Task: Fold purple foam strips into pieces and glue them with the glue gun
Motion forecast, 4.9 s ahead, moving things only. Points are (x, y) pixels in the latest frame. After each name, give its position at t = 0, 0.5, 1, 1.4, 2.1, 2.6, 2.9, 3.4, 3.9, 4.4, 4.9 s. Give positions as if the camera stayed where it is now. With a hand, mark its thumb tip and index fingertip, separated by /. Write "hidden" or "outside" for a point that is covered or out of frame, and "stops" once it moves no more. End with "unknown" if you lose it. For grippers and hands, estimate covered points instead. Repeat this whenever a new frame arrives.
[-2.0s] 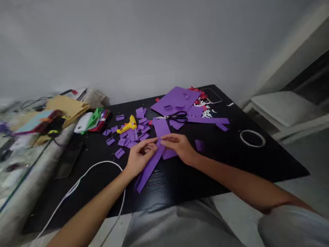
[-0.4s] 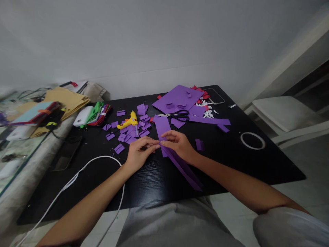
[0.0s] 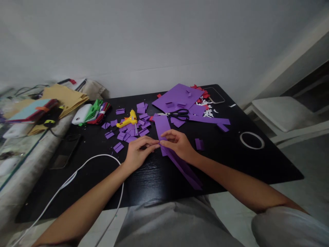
right hand: (160, 142)/(161, 137) (160, 143)/(161, 137) (160, 143)/(160, 138) (160, 144)/(160, 138) (159, 145)/(160, 138) (159, 145)/(160, 139) (160, 144)/(160, 138) (159, 145)/(160, 139) (157, 145)/(160, 149) (157, 144)/(157, 150) (157, 147)/(158, 152)

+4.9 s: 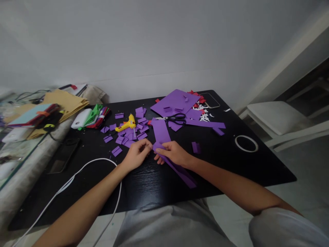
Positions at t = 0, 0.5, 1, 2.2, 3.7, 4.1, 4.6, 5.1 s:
long creased purple strip: (174, 165) (172, 165) (172, 163) (161, 152) (157, 148) (158, 149) (159, 150) (160, 151)
left hand: (153, 145)/(151, 150) (154, 144)/(152, 151) (153, 143)/(150, 149) (152, 141)/(146, 145) (157, 147)/(155, 153) stops

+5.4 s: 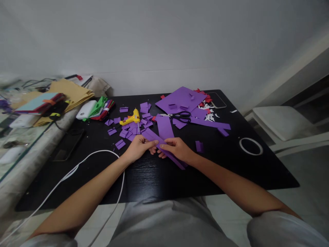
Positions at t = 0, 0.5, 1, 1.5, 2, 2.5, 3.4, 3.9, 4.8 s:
long creased purple strip: (163, 148) (164, 147) (165, 146) (159, 141) (153, 137) (148, 134) (147, 134) (145, 133) (141, 133)
left hand: (160, 143)/(156, 148) (153, 136)/(150, 139) (149, 131)/(148, 134) (150, 132)/(147, 136) (154, 136)/(151, 142) (156, 138)/(152, 145) (158, 140)/(155, 145) (157, 139)/(154, 144) (159, 141)/(157, 145)

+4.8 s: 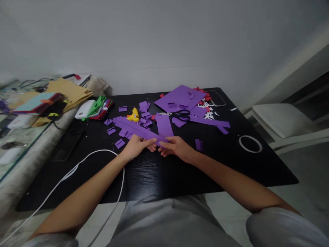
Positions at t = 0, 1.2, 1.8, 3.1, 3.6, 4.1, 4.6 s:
long creased purple strip: (141, 132) (140, 130) (152, 138) (152, 140) (153, 138) (154, 140) (164, 148)
left hand: (158, 140)/(156, 144) (154, 136)/(152, 140) (153, 137)/(149, 142) (138, 125)/(134, 131) (152, 134)/(148, 141) (140, 124)/(137, 131) (147, 131)/(146, 132)

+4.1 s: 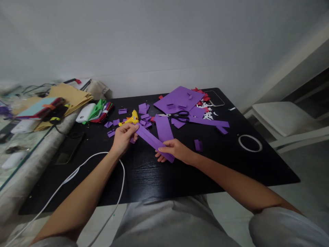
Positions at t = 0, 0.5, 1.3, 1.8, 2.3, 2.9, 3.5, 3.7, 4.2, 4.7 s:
long creased purple strip: (154, 141) (163, 149) (153, 169) (150, 165) (147, 166) (143, 163) stops
left hand: (139, 126)/(136, 133) (146, 133)/(146, 133) (161, 150)/(156, 146) (158, 139)/(156, 144) (162, 141)/(159, 147) (161, 143)/(157, 146) stops
right hand: (156, 149)/(156, 152) (160, 139)/(161, 145) (157, 146)/(160, 144) (159, 143)/(162, 142) (159, 143)/(162, 143) (160, 140)/(162, 143) (160, 142)/(162, 139) (160, 144)/(160, 142) (160, 144)/(160, 141) (160, 145)/(160, 143)

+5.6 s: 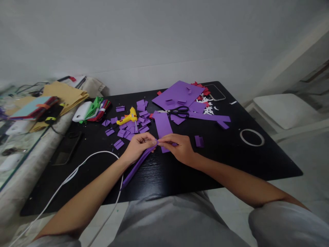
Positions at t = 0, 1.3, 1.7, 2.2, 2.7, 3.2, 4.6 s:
long creased purple strip: (140, 162) (141, 163) (143, 167) (145, 163) (145, 163) (147, 156) (147, 156)
right hand: (159, 144)/(157, 143) (158, 144)/(160, 145) (158, 144)/(159, 145) (161, 139)/(162, 141) (158, 140)/(160, 142) (161, 133)/(164, 136) (159, 140)/(160, 143)

